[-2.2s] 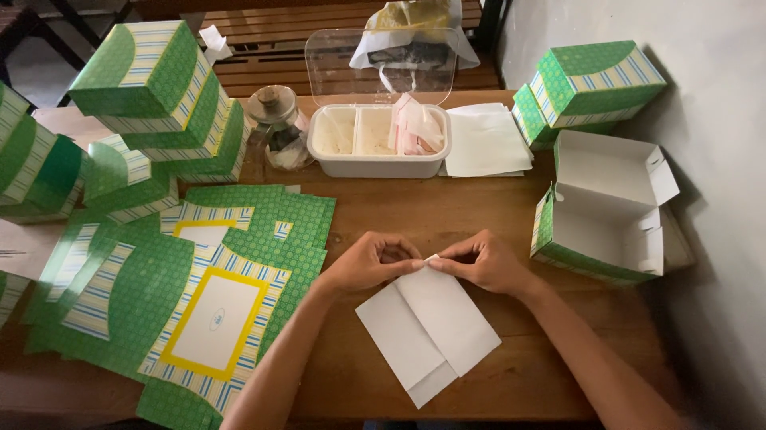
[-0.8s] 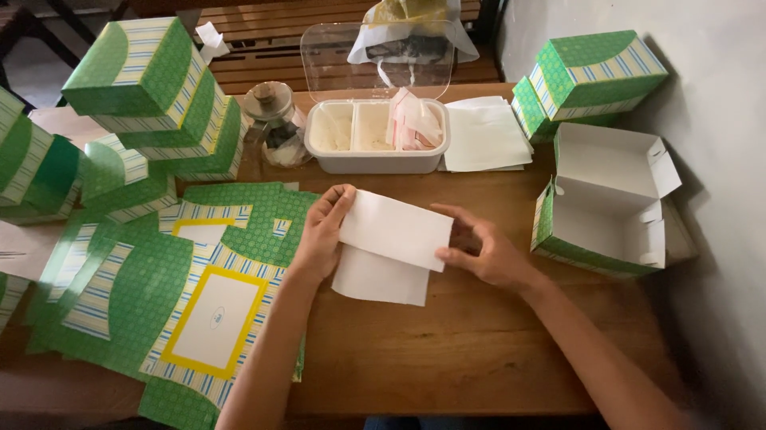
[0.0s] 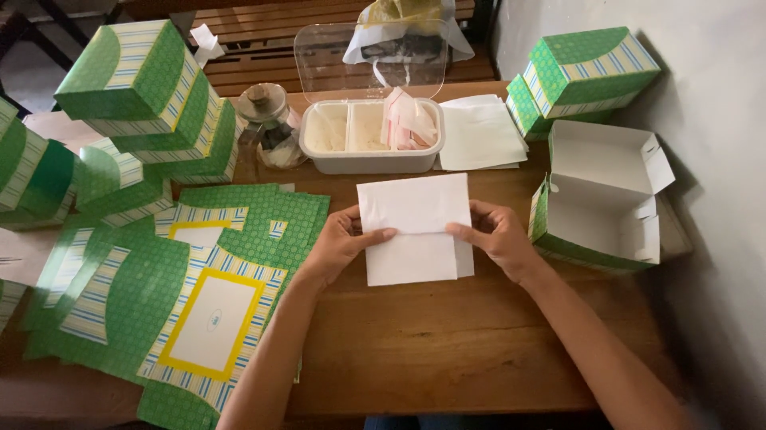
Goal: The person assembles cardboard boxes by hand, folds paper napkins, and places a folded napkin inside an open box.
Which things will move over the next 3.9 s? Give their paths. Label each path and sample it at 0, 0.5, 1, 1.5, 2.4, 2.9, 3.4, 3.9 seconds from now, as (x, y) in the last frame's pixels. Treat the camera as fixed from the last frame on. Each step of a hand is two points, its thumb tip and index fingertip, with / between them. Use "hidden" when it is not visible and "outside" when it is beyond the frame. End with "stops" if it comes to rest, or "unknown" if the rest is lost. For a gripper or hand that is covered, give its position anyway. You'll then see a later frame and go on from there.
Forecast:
white paper napkin: (415, 229) (425, 227) (423, 234) (419, 230) (435, 302) (426, 294) (397, 255) (426, 291)
left hand: (398, 234)/(391, 214) (358, 201)/(385, 209) (383, 225)/(386, 213) (377, 212)/(381, 213) (414, 252)/(417, 253) (402, 242)/(403, 247) (370, 211)/(375, 215) (404, 242)/(406, 246)
right hand: (441, 224)/(443, 216) (456, 228)/(459, 214) (484, 203)/(453, 198) (456, 225)/(457, 210) (421, 262)/(419, 265) (424, 261)/(422, 265) (438, 253)/(436, 256) (424, 247)/(425, 254)

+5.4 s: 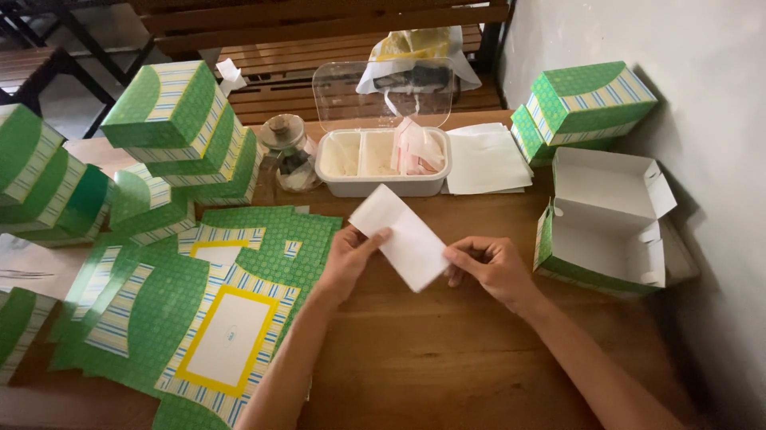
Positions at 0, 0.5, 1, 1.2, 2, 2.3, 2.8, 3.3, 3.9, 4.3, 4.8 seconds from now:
white paper napkin: (401, 238) (379, 253) (414, 261) (421, 264) (431, 278) (414, 262) (417, 272) (404, 253) (417, 289) (409, 277) (407, 284)
left hand: (390, 230)/(388, 226) (381, 232)/(371, 224) (414, 246)/(414, 242) (421, 258)/(420, 243) (418, 268)/(408, 233) (392, 243)/(389, 221) (404, 252)/(412, 239) (377, 230)/(376, 221) (411, 259)/(414, 247) (398, 244)/(401, 233) (401, 248)/(404, 237)
right hand: (448, 253)/(444, 259) (451, 247)/(447, 247) (449, 241)/(431, 245) (447, 242)/(430, 245) (473, 218)/(456, 229) (460, 241)/(464, 238) (446, 256)/(455, 243) (452, 253)/(453, 232) (441, 262)/(440, 246) (438, 269)/(438, 243) (432, 285)/(443, 259)

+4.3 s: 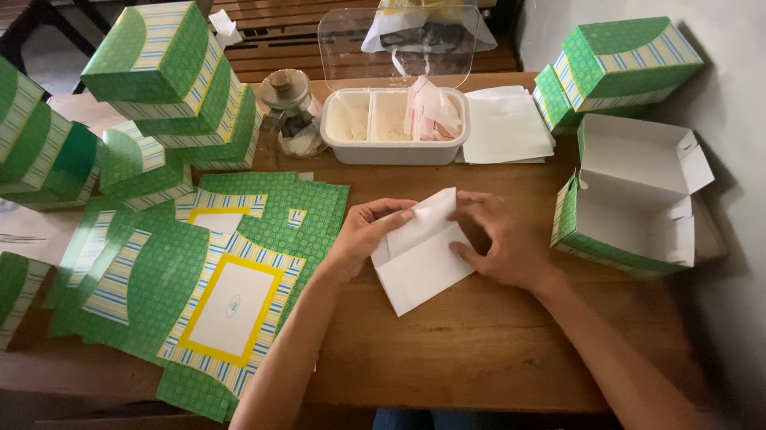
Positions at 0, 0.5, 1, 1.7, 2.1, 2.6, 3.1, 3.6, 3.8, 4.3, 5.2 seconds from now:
white paper napkin: (421, 252) (419, 260) (423, 252) (426, 261) (422, 269) (424, 268) (431, 266) stops
left hand: (411, 217)/(413, 206) (415, 221)/(417, 209) (411, 215)/(412, 203) (417, 231)/(428, 217) (425, 249)/(429, 232) (410, 259)/(424, 247) (417, 255)/(409, 233) (421, 263)/(428, 258) (429, 270)/(433, 244) (433, 243)/(438, 229) (434, 236)/(432, 216)
right hand: (453, 244)/(453, 217) (445, 261)/(457, 234) (449, 245)/(456, 233) (470, 255)/(466, 252) (472, 259)/(467, 255) (475, 254)/(468, 250) (470, 244)/(470, 236) (470, 239)/(472, 244) (467, 244)/(472, 250) (462, 245)/(473, 247) (462, 237)/(470, 226)

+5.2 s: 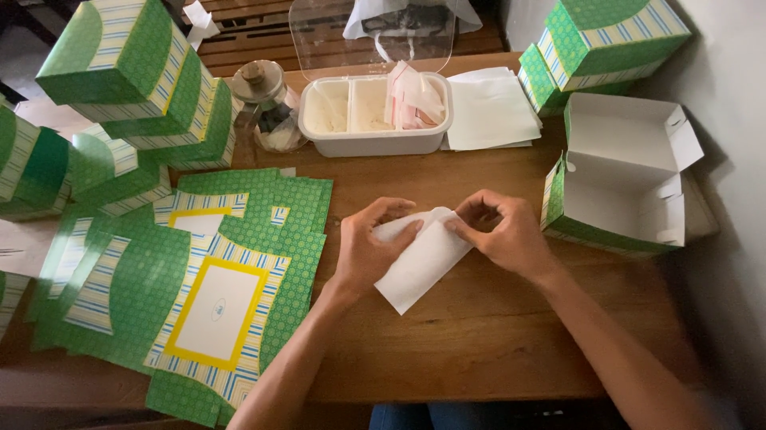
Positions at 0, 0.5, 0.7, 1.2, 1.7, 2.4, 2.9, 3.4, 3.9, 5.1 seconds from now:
white paper napkin: (421, 258) (419, 266) (423, 266) (435, 264) (443, 257) (451, 256) (441, 235) (435, 234) (437, 240) (441, 253)
left hand: (419, 228)/(415, 208) (424, 226)/(422, 215) (428, 230)/(428, 218) (434, 240)/(438, 237) (427, 228)/(424, 198) (440, 250)/(438, 235) (431, 237)/(428, 224) (424, 232)/(422, 221) (427, 238)/(426, 225) (431, 251)/(434, 236)
right hand: (448, 228)/(455, 215) (444, 238)/(450, 231) (440, 231)/(458, 225) (459, 234)/(462, 197) (462, 220)/(454, 199) (488, 209)/(478, 208) (482, 215)/(475, 203) (486, 206)/(485, 199) (471, 231)/(475, 225) (464, 231)/(462, 220)

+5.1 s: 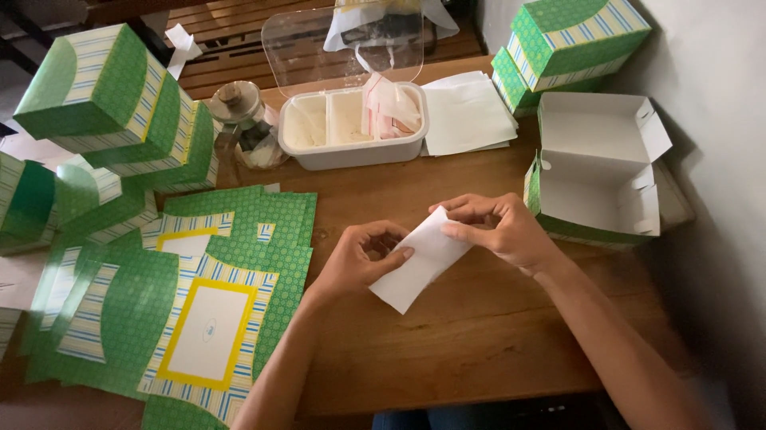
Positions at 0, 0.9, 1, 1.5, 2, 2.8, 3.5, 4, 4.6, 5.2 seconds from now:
white paper napkin: (421, 259) (409, 282) (408, 278) (405, 261) (412, 267) (399, 274) (419, 275) (417, 271) (424, 257) (421, 228)
left hand: (412, 258)/(414, 243) (406, 232)/(407, 222) (420, 249)/(416, 232) (414, 240)/(406, 227) (418, 242)/(416, 226) (400, 220)/(409, 214) (422, 245)/(417, 225) (424, 249)/(416, 226) (430, 268)/(428, 243) (387, 225)/(378, 210)
right hand: (441, 236)/(439, 225) (434, 243)/(428, 238) (435, 239)/(430, 236) (440, 229)/(437, 224) (441, 228)/(435, 221) (429, 239)/(429, 237) (433, 233)/(432, 225) (429, 228)/(425, 224) (435, 229)/(435, 230) (430, 240)/(431, 237)

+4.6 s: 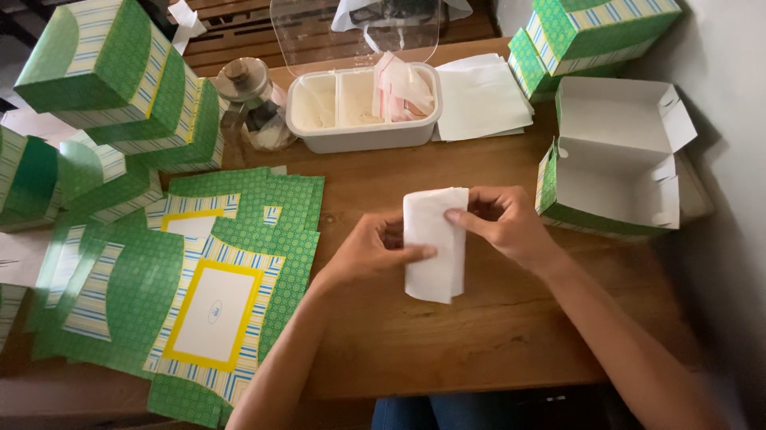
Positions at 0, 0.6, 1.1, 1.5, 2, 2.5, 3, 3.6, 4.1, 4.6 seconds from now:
white paper napkin: (434, 245) (432, 216) (433, 167) (454, 195) (451, 200) (435, 223) (428, 238) (424, 244) (433, 251) (433, 253)
left hand: (441, 257)/(439, 231) (397, 211)/(387, 196) (411, 209)/(400, 192) (429, 232)/(420, 205) (432, 234)/(421, 221) (429, 222)/(424, 225) (418, 211)/(419, 204) (428, 220)/(421, 212) (423, 223)/(421, 204) (421, 230)/(419, 218)
right hand: (447, 216)/(448, 218) (441, 228)/(441, 226) (478, 192)/(464, 170) (463, 207)/(458, 225) (501, 167)/(502, 210) (471, 183)/(454, 186) (459, 188)/(442, 178) (443, 202)/(432, 187) (449, 208)/(440, 198) (443, 204)/(437, 206)

